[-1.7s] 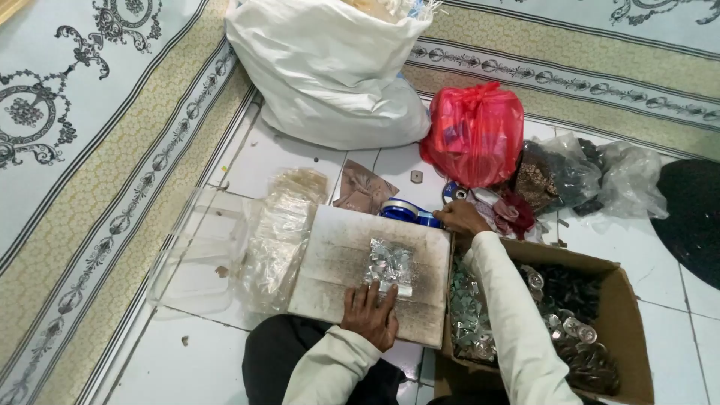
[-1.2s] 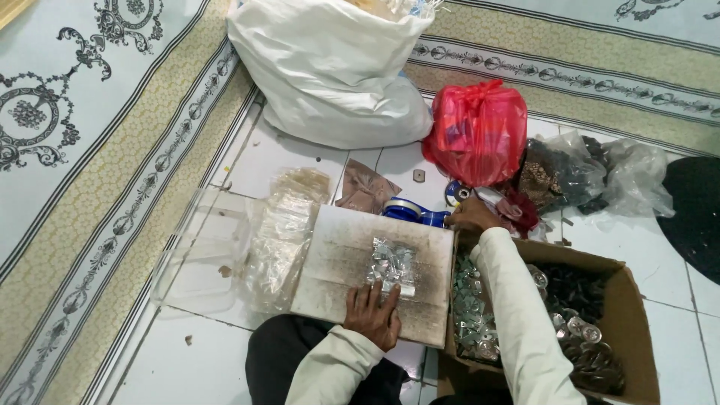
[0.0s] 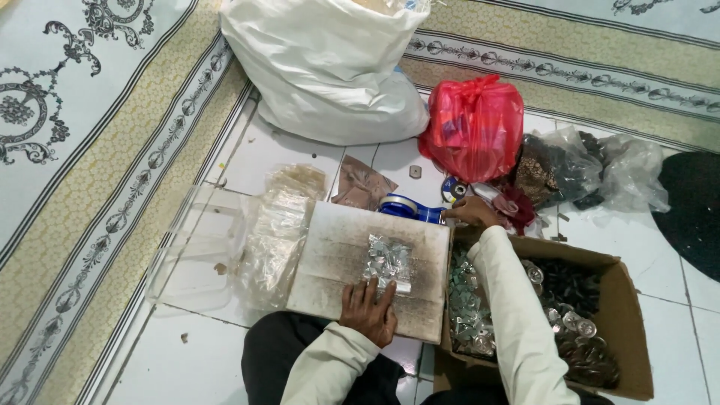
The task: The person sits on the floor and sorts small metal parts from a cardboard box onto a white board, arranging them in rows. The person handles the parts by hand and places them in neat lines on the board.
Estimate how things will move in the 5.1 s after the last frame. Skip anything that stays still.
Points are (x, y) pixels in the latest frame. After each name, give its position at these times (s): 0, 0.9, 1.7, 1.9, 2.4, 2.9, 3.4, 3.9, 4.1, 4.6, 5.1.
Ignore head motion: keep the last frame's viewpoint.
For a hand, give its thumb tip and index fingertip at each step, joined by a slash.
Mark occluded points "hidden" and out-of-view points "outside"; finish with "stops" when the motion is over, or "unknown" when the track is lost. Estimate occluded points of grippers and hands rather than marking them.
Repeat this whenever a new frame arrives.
strip of clear tape: hidden (453, 211) (450, 199) (401, 233) (375, 246) (377, 242) (378, 241) hidden hidden hidden hidden
left hand: (390, 309)/(392, 282) (389, 310)/(392, 283) (392, 310)/(394, 283) (393, 310)/(398, 285) (394, 313)/(389, 305) (394, 312)/(394, 293) (396, 310)/(391, 296) (394, 312)/(398, 289) (394, 312)/(398, 288) (393, 312)/(386, 285) (381, 289)/(378, 277)
right hand: (439, 214)/(453, 209) (447, 216)/(451, 208) (448, 204)/(457, 185) (413, 264)/(396, 230) (397, 276)/(370, 239) (394, 281)/(370, 241) (391, 271)/(370, 240) (395, 272)/(394, 233) (401, 257)/(402, 224) (402, 289)/(413, 283) (396, 295)/(398, 303)

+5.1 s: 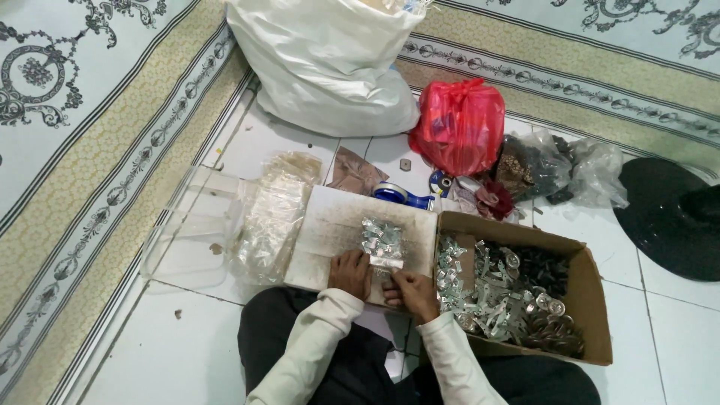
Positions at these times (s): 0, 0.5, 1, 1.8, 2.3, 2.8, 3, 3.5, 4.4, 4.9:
small clear bag of metal parts: (382, 242) (388, 244) (392, 248) (305, 248) (209, 252) (163, 255) (165, 255) (177, 253) (172, 249) (172, 249)
left hand: (371, 268)/(369, 256) (392, 275)/(388, 271) (375, 227)/(373, 225) (279, 258)/(282, 258) (196, 275)/(200, 273) (170, 280)/(172, 277) (171, 279)/(168, 285) (172, 270)/(163, 269) (403, 280)/(402, 277) (442, 276)/(441, 275)
right hand: (386, 269)/(387, 278) (389, 263)/(391, 270) (390, 263)/(393, 271) (322, 232)/(323, 228) (228, 233)/(223, 224) (178, 230)/(169, 226) (182, 240)/(176, 234) (249, 315)/(247, 310) (428, 298)/(427, 289) (467, 257)/(460, 243)

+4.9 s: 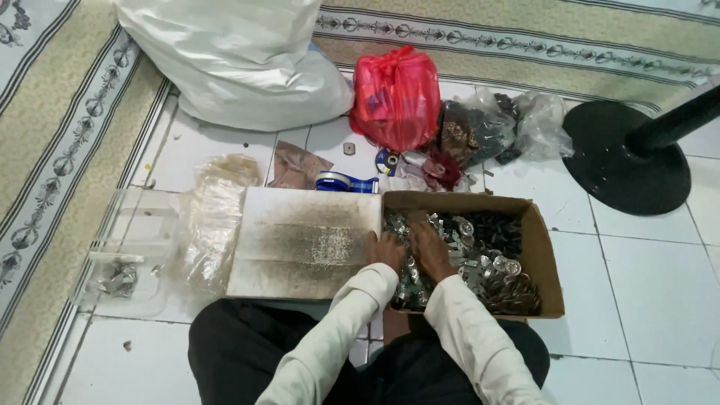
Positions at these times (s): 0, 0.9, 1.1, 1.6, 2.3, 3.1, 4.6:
small silver metal clip: hidden (404, 225) (404, 227) (401, 229) (401, 226) (394, 225) (268, 216)
small silver metal clip: hidden hidden hidden (412, 225) (409, 226) (407, 223) (274, 214)
left hand: (397, 257)/(396, 256) (398, 249)/(397, 217) (404, 232)/(400, 226) (397, 231)/(396, 224) (399, 225)/(397, 219) (397, 224)/(396, 222) (270, 219)/(272, 214)
right hand: (414, 235)/(408, 223) (409, 229)/(407, 221) (410, 232)/(409, 223) (413, 225)/(410, 223) (405, 227)/(410, 223) (408, 220)/(412, 217) (270, 218)/(273, 205)

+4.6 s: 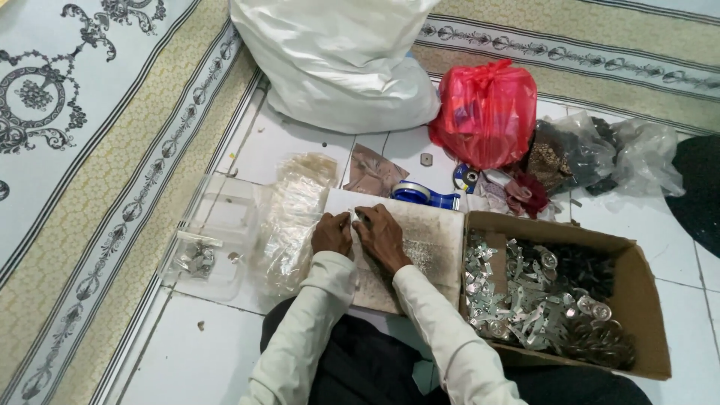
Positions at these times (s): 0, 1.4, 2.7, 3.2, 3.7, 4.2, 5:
small silver metal clip: hidden hidden (471, 247) (444, 250) (369, 223) stops
small silver metal clip: hidden hidden (482, 250) (454, 252) (391, 228) (372, 221) (379, 221)
left hand: (347, 222)/(349, 218) (481, 258)/(478, 257) (469, 250)/(468, 241) (441, 249)/(441, 242) (367, 227)/(364, 223) (365, 219)/(359, 219) (364, 227)/(362, 222)
right hand: (355, 223)/(357, 210) (487, 254)/(484, 246) (481, 249)/(480, 241) (453, 253)/(453, 245) (390, 229)/(392, 224) (373, 221)/(374, 217) (393, 217)/(392, 209)

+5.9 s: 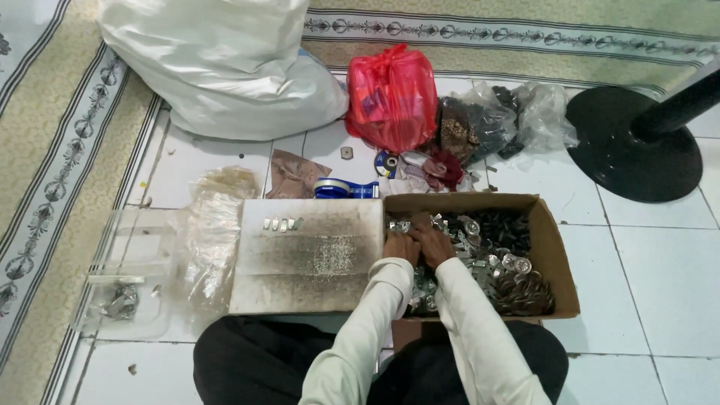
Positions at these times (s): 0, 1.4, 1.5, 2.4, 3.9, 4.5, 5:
small silver metal clip: hidden (416, 233) (411, 228) (372, 237) (306, 225) stops
small silver metal clip: hidden (430, 233) (425, 232) (378, 234) (318, 223) stops
left hand: (411, 249)/(402, 252) (413, 240)/(415, 228) (410, 222)/(415, 218) (375, 235)/(373, 232) (302, 234)/(302, 233) (320, 240)/(322, 237) (409, 251)/(404, 250)
right hand: (416, 243)/(408, 237) (429, 230)/(427, 230) (423, 231)/(423, 228) (377, 236)/(376, 235) (322, 225)/(326, 220) (395, 219)/(397, 213) (424, 257)/(421, 233)

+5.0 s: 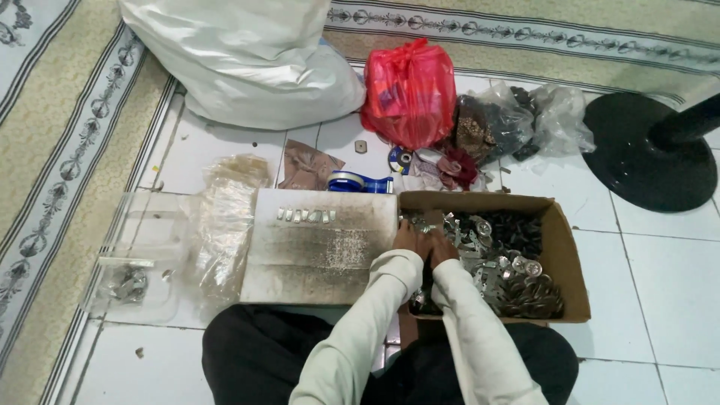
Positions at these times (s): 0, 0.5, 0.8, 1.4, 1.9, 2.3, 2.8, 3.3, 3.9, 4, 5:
small silver metal clip: hidden hidden (427, 235) (427, 234) (366, 219) (343, 213) stops
small silver metal clip: hidden (432, 232) (432, 236) (434, 234) (399, 223) (351, 213) (356, 218) stops
left hand: (420, 247)/(414, 245) (427, 244)/(430, 229) (430, 238)/(433, 225) (432, 237)/(435, 223) (364, 222)/(367, 214) (337, 214)/(341, 206) (338, 213)/(342, 207) (366, 213)/(369, 209) (426, 245)/(422, 247) (426, 246)/(425, 247) (372, 227)/(370, 225)
right hand: (432, 253)/(430, 230) (431, 242)/(432, 232) (433, 237)/(436, 230) (437, 236)/(439, 229) (402, 226)/(402, 217) (356, 214)/(352, 206) (364, 219)/(359, 212) (404, 216)/(405, 212) (435, 238)/(430, 232) (435, 240)/(430, 233) (403, 227)/(405, 218)

